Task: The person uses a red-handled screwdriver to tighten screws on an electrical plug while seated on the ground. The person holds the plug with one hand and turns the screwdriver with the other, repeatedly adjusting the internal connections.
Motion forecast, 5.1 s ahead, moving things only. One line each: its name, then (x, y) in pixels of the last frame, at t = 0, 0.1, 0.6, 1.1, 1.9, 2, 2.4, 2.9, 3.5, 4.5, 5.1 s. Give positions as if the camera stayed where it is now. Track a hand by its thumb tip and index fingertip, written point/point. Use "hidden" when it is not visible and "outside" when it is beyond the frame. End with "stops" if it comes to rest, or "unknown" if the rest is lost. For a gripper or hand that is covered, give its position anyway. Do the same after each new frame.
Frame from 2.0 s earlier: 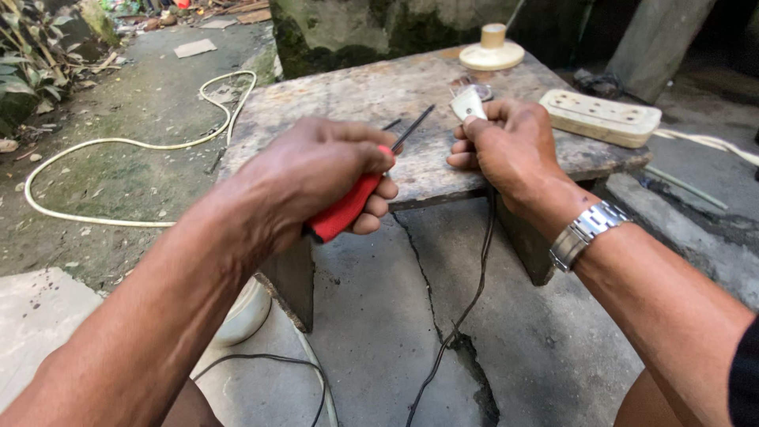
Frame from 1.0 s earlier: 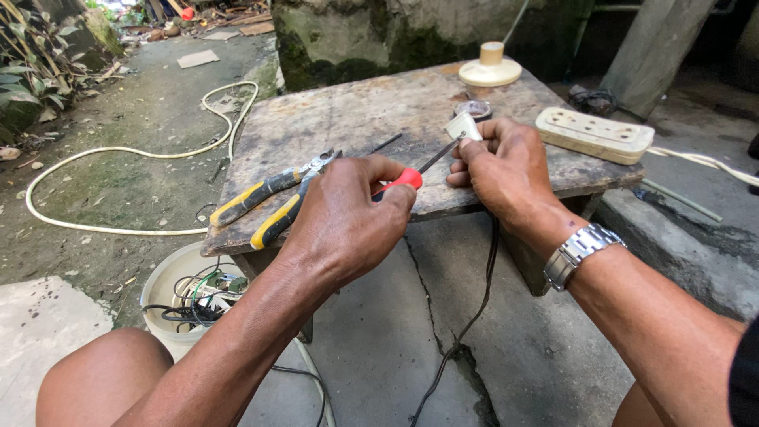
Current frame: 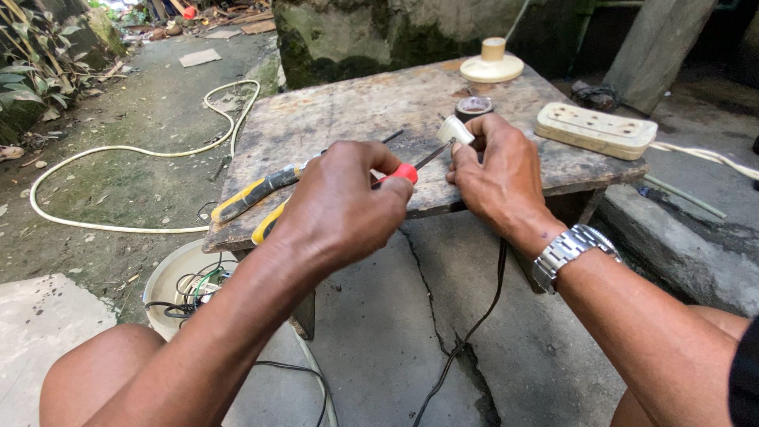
red-handled screwdriver: (398, 177) (398, 176) (387, 179) (381, 174) (378, 181) (382, 183) (379, 166) (379, 155) (368, 175) (372, 143) (375, 140)
white electrical plug with black cord: (455, 132) (454, 133) (451, 133) (452, 135) (452, 137) (453, 136) (454, 133) (464, 106) (468, 112) (474, 62) (474, 75)
left hand: (411, 169)/(404, 172) (393, 187)/(395, 179) (380, 161)/(397, 169) (352, 144)/(370, 160) (358, 167)/(378, 178) (367, 170)/(379, 185) (355, 139)/(364, 142) (393, 166)/(379, 142) (375, 175)/(379, 182) (317, 121)/(360, 150) (325, 119)/(368, 149)
right hand: (455, 146)/(459, 138) (456, 147)/(458, 140) (457, 151)/(460, 140) (454, 151)/(460, 137) (455, 153)/(462, 141) (457, 154)/(462, 144) (456, 148)/(464, 141) (472, 125)/(475, 119) (476, 129)/(479, 121) (487, 77)/(486, 73) (491, 97)/(488, 91)

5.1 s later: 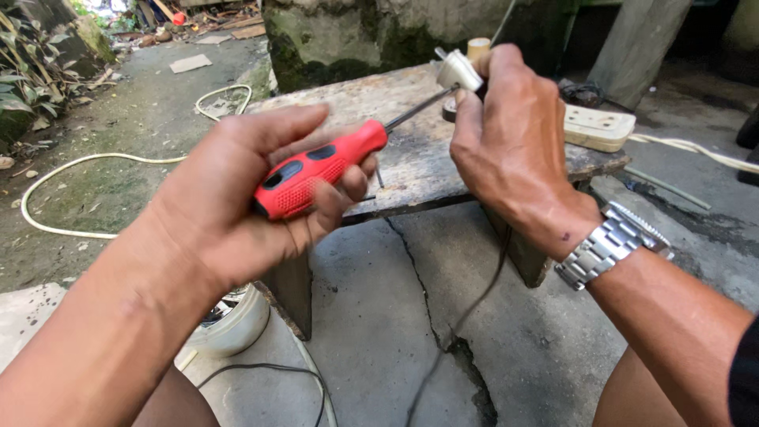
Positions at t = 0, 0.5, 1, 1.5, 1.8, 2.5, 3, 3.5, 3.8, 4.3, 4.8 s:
red-handled screwdriver: (363, 139) (368, 148) (350, 149) (346, 158) (353, 150) (340, 169) (348, 186) (348, 183) (350, 191) (346, 189) (344, 190)
white electrical plug with black cord: (459, 72) (458, 82) (453, 88) (444, 87) (449, 72) (430, 92) (431, 113) (428, 118) (431, 125) stops
left hand: (312, 119)/(356, 147) (339, 140)/(337, 148) (357, 153)/(358, 149) (347, 163)/(344, 150) (325, 134)/(345, 152) (331, 143)/(351, 173) (361, 184)/(371, 167) (352, 181)/(359, 186) (351, 199)/(357, 184) (357, 189)/(358, 186) (358, 186)/(354, 197)
right hand: (476, 93)/(473, 88) (476, 103)/(475, 99) (473, 102)/(468, 101) (462, 106)/(460, 101) (467, 91)/(464, 88) (443, 113)/(444, 113) (445, 131)/(444, 127) (446, 137)/(446, 138) (453, 146)/(448, 145) (439, 143)/(444, 137) (437, 143)/(438, 141)

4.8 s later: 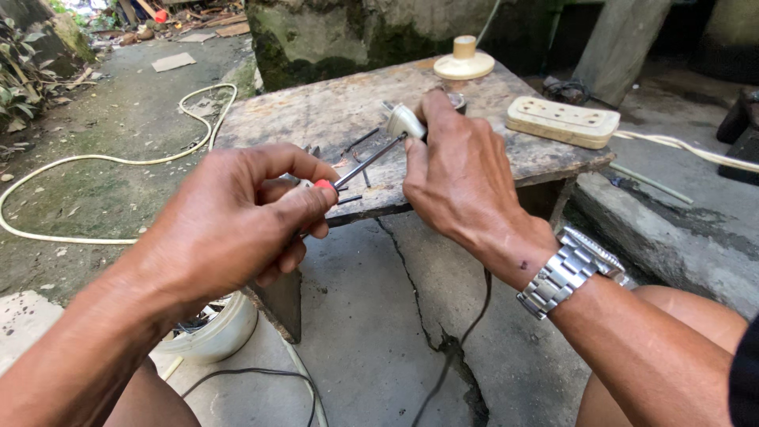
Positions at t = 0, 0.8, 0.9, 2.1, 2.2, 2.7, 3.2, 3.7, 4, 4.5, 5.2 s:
red-handled screwdriver: (323, 191) (329, 186) (327, 183) (320, 61) (325, 61) (318, 51) (329, 44) (333, 57) (325, 65) (308, 74) (386, 170)
white electrical plug with black cord: (406, 122) (412, 118) (412, 116) (396, 104) (399, 107) (403, 100) (390, 113) (394, 118) (389, 120) (390, 120) (456, 102)
left hand: (336, 187)/(334, 198) (342, 180)/(337, 191) (345, 178)/(341, 190) (372, 52)/(381, 84) (377, 60)/(381, 88) (372, 64)/(380, 74) (384, 62)/(379, 69) (387, 77)/(378, 87) (382, 81)/(372, 92) (367, 75)/(365, 101) (383, 188)/(391, 157)
right hand: (418, 141)/(419, 140) (416, 140)/(423, 135) (415, 139)/(425, 133) (415, 93)/(380, 120) (429, 78)/(385, 127) (431, 72)/(392, 120) (409, 85)/(374, 127) (407, 108)/(395, 159) (402, 113)/(396, 166) (392, 133)/(382, 159) (478, 97)/(456, 101)

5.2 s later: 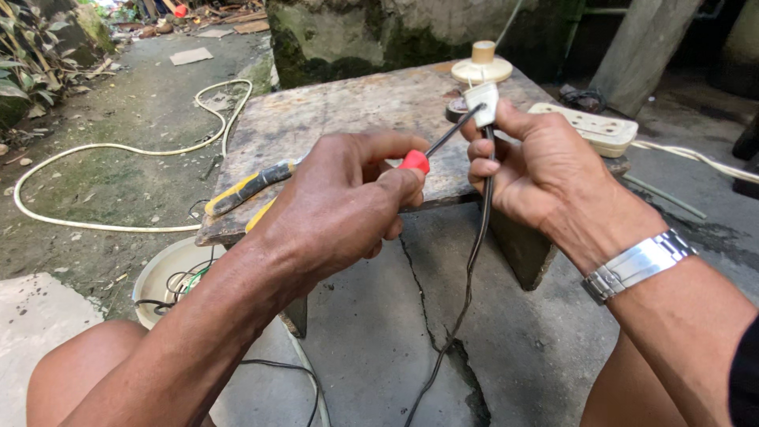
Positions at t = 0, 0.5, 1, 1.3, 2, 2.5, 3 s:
red-handled screwdriver: (412, 165) (400, 163) (398, 169) (402, 169) (349, 126) (342, 140) (345, 144)
white electrical plug with black cord: (482, 103) (479, 93) (476, 97) (475, 95) (469, 103) (460, 123) (441, 191)
left hand: (410, 182)/(416, 154) (394, 143)/(419, 157) (386, 163)/(392, 170) (396, 166)/(409, 173) (373, 132)/(366, 151) (367, 154)/(361, 175) (368, 156)/(362, 177)
right hand: (504, 99)/(480, 102) (499, 92)/(485, 102) (491, 93)/(490, 109) (490, 94)/(485, 106) (479, 106)/(471, 113) (438, 128)/(452, 141) (429, 197)/(431, 183)

